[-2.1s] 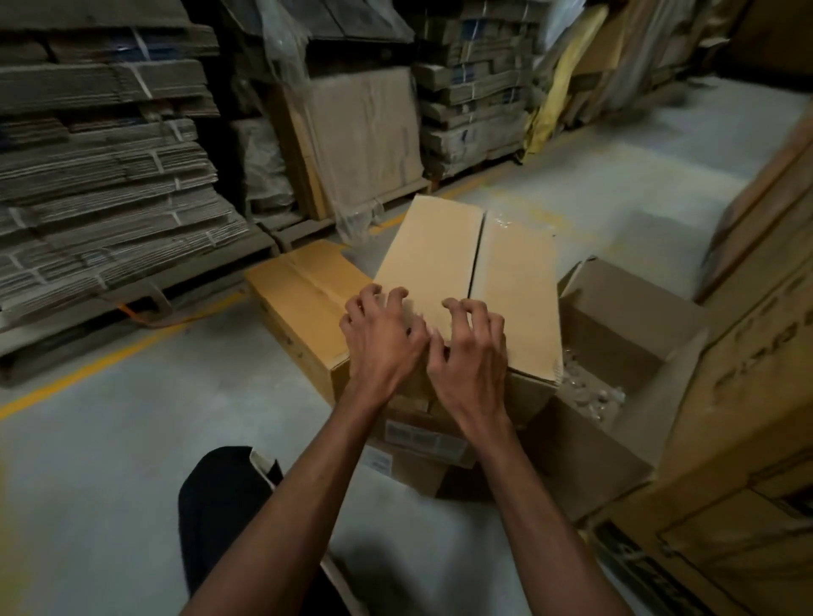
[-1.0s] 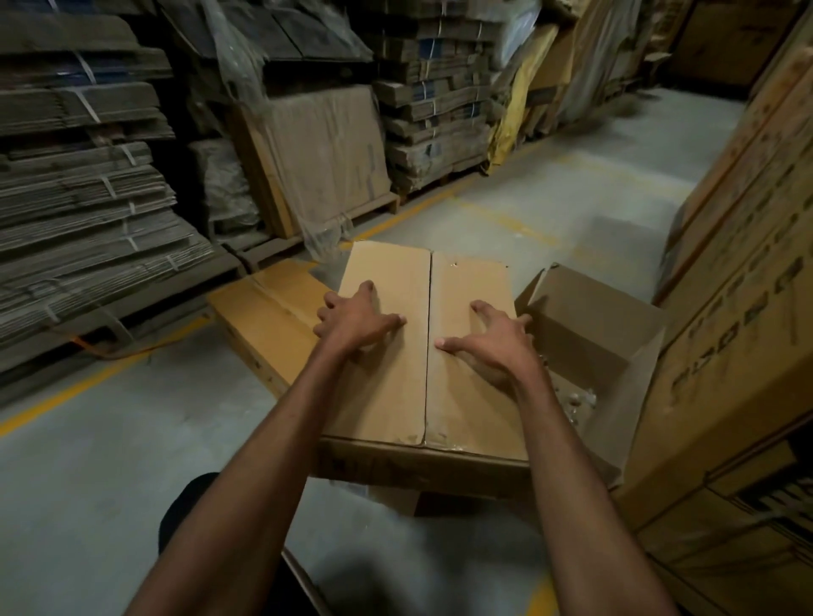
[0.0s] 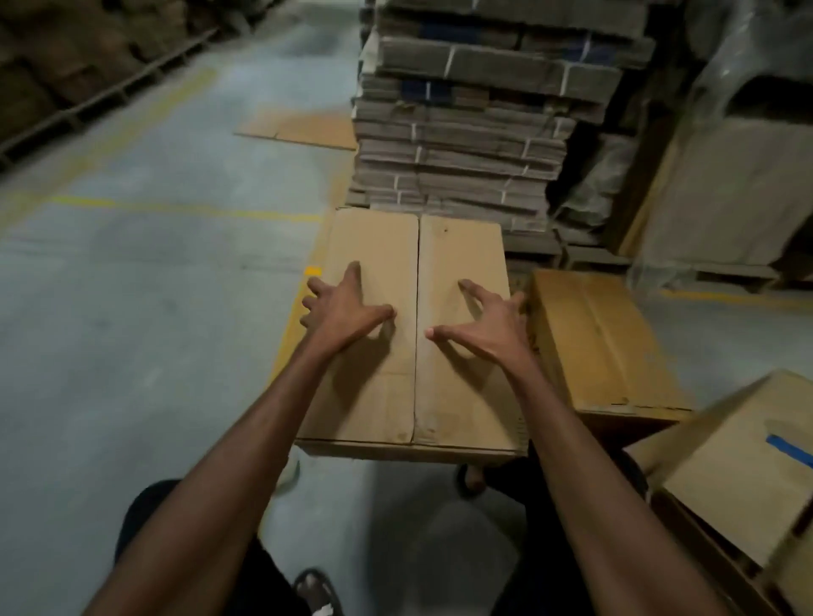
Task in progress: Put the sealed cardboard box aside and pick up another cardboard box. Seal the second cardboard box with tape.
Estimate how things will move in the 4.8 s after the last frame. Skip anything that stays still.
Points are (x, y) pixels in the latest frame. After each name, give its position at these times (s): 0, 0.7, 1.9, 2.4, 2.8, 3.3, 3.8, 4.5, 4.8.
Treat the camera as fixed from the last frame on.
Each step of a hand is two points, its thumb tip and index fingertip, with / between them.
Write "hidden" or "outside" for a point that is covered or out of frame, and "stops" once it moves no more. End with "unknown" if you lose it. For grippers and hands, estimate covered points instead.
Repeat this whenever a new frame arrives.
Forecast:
plain brown cardboard box: (417, 333) (375, 450) (365, 463) (367, 461) (368, 462) (367, 463) (350, 474) (325, 488) (325, 488)
red tape dispenser with clear tape roll: hidden (269, 451) (254, 459) (251, 446) (287, 399) (331, 393) (328, 397) (343, 401) (321, 412)
left hand: (393, 309)/(356, 270) (350, 441)/(338, 408) (263, 475)/(234, 486) (255, 470)/(237, 483) (299, 424)/(292, 442) (351, 419)/(334, 434) (351, 423)/(341, 435) (362, 432)/(351, 443) (349, 438)/(337, 453)
right hand: (424, 328)/(467, 282) (394, 465)/(405, 419) (335, 472)/(306, 457) (335, 469)/(306, 457) (349, 475)/(324, 443) (395, 463)/(395, 411) (383, 454)/(395, 415) (386, 401)/(374, 406) (389, 422)/(372, 432)

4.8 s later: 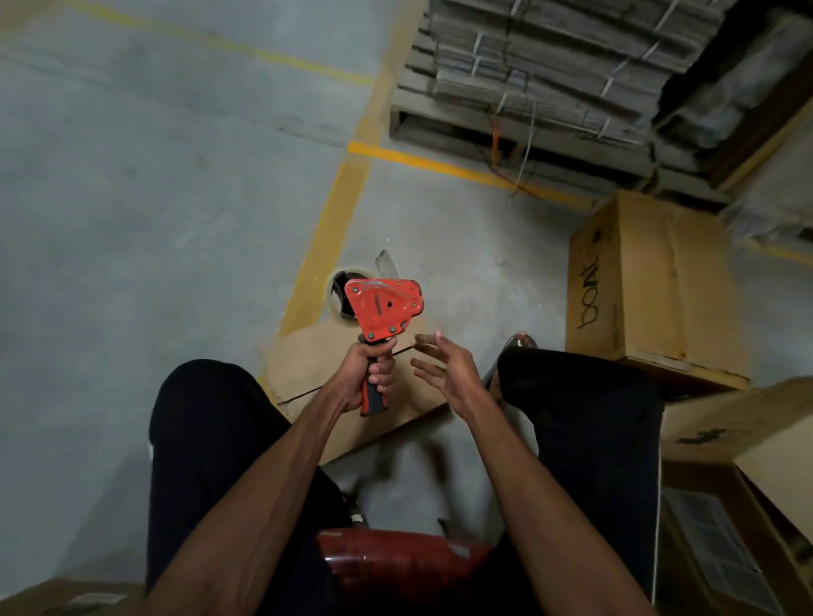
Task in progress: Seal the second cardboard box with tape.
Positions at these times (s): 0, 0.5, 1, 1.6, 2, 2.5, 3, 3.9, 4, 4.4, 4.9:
red tape dispenser with clear tape roll: (375, 314) (401, 343) (395, 345) (421, 366) (421, 368) (422, 373) (409, 345) (386, 356) stops
left hand: (395, 344)/(381, 357) (418, 380)/(401, 394) (409, 381)/(392, 394) (421, 406)/(400, 412) (418, 411)/(399, 411) (415, 421)/(404, 421) (394, 375)/(376, 367) (369, 380)/(353, 377) stops
right hand: (437, 334)/(417, 341) (485, 369)/(455, 385) (460, 371)/(434, 385) (454, 397)/(443, 391) (455, 377)/(443, 386) (448, 392)/(450, 384) (455, 333)/(456, 330) (440, 331)/(438, 331) (439, 331)/(438, 331) (437, 331)/(438, 332) (433, 339)/(451, 335)

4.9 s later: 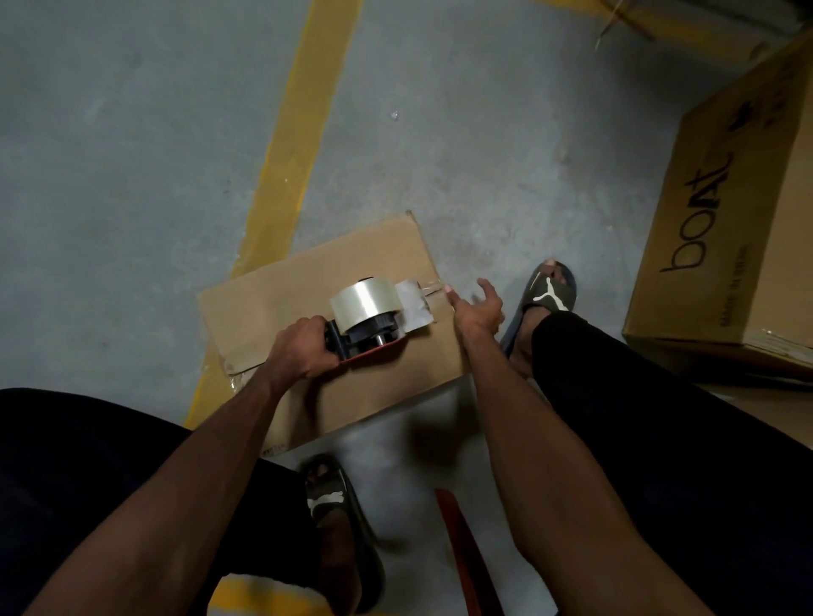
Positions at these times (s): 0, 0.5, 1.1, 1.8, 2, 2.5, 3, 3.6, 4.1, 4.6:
plain brown cardboard box: (334, 330) (334, 330) (334, 330) (342, 322) (373, 309) stops
red tape dispenser with clear tape roll: (370, 320) (369, 320) (369, 321) (393, 312) (428, 308) (407, 308) (320, 305) (322, 306) (272, 307) (274, 306)
left hand: (346, 353)/(321, 337) (348, 352)/(322, 337) (347, 354)/(322, 337) (349, 334)/(335, 315) (370, 330)/(364, 308) (368, 321)/(348, 307) (281, 319)/(259, 300) (275, 322)/(259, 307) (222, 323)/(205, 304) (224, 321)/(208, 304)
right hand: (446, 289)/(473, 281) (431, 301)/(454, 274) (427, 295)/(446, 279) (420, 312)/(432, 305) (453, 307)/(459, 319) (445, 317)/(453, 303) (435, 315)/(438, 307) (383, 300)/(379, 290) (358, 310)/(363, 305) (305, 408)/(349, 302)

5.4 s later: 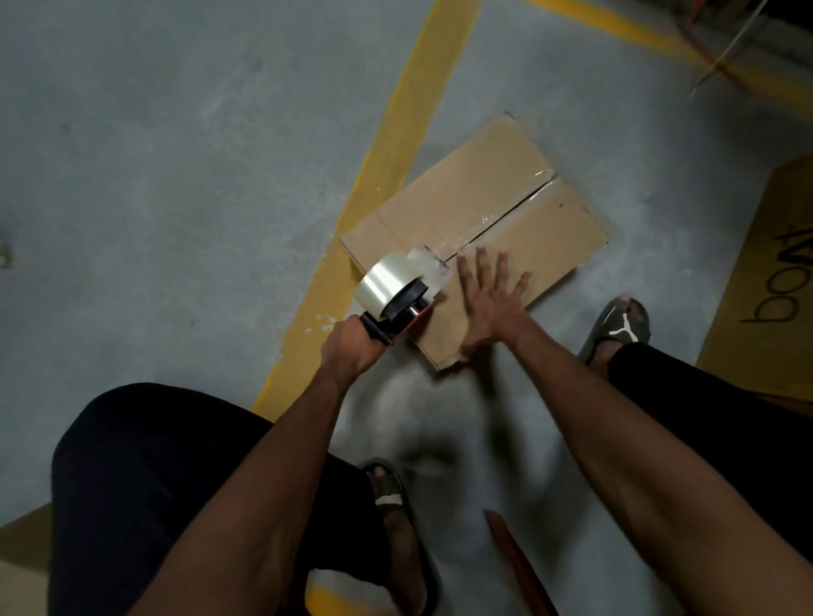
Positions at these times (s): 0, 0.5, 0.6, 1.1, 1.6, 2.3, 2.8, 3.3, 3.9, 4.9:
plain brown cardboard box: (473, 239) (472, 237) (474, 235) (473, 236) (473, 236) (473, 236) (473, 236) (473, 236) (474, 239) (488, 305)
red tape dispenser with clear tape roll: (398, 297) (402, 295) (405, 292) (379, 330) (365, 327) (365, 335) (329, 307) (313, 311) stops
left hand: (393, 335)/(371, 337) (388, 342)/(378, 346) (388, 341)/(376, 346) (359, 373)/(349, 375) (360, 363)/(351, 358) (351, 367)/(340, 369) (329, 348)/(318, 353) (357, 334)/(323, 333) (405, 318)/(407, 321) (386, 310)/(380, 299)
right hand: (454, 358)/(464, 256) (411, 351)/(432, 278) (413, 348)/(434, 276) (412, 342)/(435, 261) (327, 334)/(399, 287) (344, 337)/(402, 294) (376, 326)/(398, 323) (422, 348)/(423, 323) (397, 386)/(411, 351) (381, 371)/(382, 356)

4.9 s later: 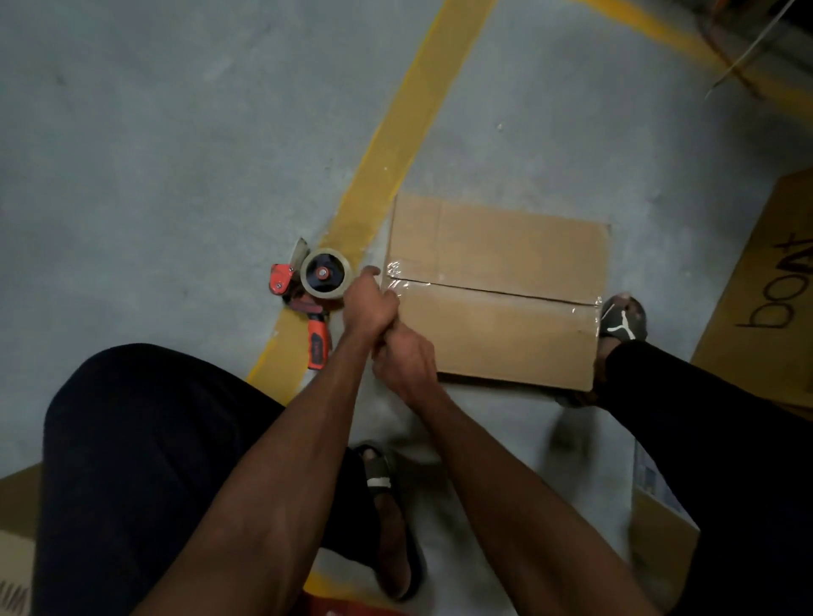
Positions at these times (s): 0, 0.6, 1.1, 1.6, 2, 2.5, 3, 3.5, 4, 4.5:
plain brown cardboard box: (493, 291) (494, 291) (499, 292) (499, 292) (499, 292) (494, 289) (494, 256) (478, 272) (449, 357) (450, 363)
left hand: (388, 290)/(382, 279) (407, 283)/(413, 278) (480, 288)/(480, 288) (532, 308)/(538, 299) (425, 301)/(418, 277) (391, 302)/(385, 332) (380, 261)/(381, 269) (399, 229)/(375, 228) (409, 304)/(390, 252) (334, 315)/(298, 312)
right hand: (379, 352)/(381, 337) (500, 304)/(494, 290) (575, 313)/(570, 301) (598, 309)/(610, 298) (545, 304)/(580, 273) (416, 304)/(392, 241) (423, 264)/(414, 176) (434, 230)/(447, 159) (446, 289)/(501, 242) (400, 330)/(399, 259)

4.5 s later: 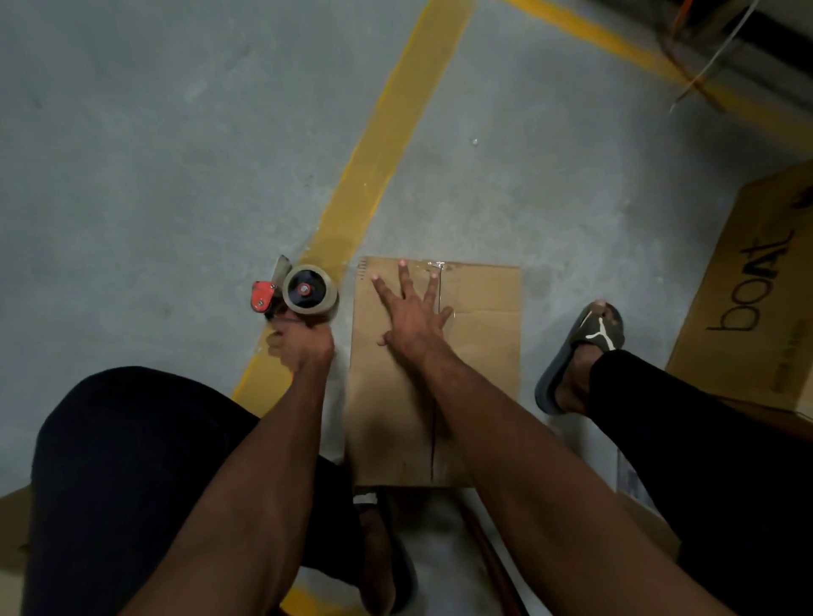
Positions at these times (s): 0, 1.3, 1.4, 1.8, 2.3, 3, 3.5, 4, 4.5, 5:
red tape dispenser with clear tape roll: (292, 300) (382, 273) (395, 279) (404, 283) (412, 289) (461, 318) (432, 271) (434, 264) (441, 261) (442, 260)
left hand: (316, 332)/(280, 329) (411, 328)/(393, 335) (420, 336)/(412, 340) (427, 343)/(403, 341) (429, 355)/(412, 349) (434, 361)/(417, 349) (399, 302)/(385, 284) (395, 283)/(385, 263) (400, 280)/(389, 258) (405, 279)/(392, 254)
right hand: (381, 344)/(379, 275) (443, 273)/(428, 277) (452, 289)/(439, 282) (472, 322)/(458, 335) (472, 293)/(439, 325) (504, 305)/(497, 303) (529, 275)/(529, 278) (527, 267)/(528, 269) (525, 273)/(525, 274) (532, 280)/(534, 270)

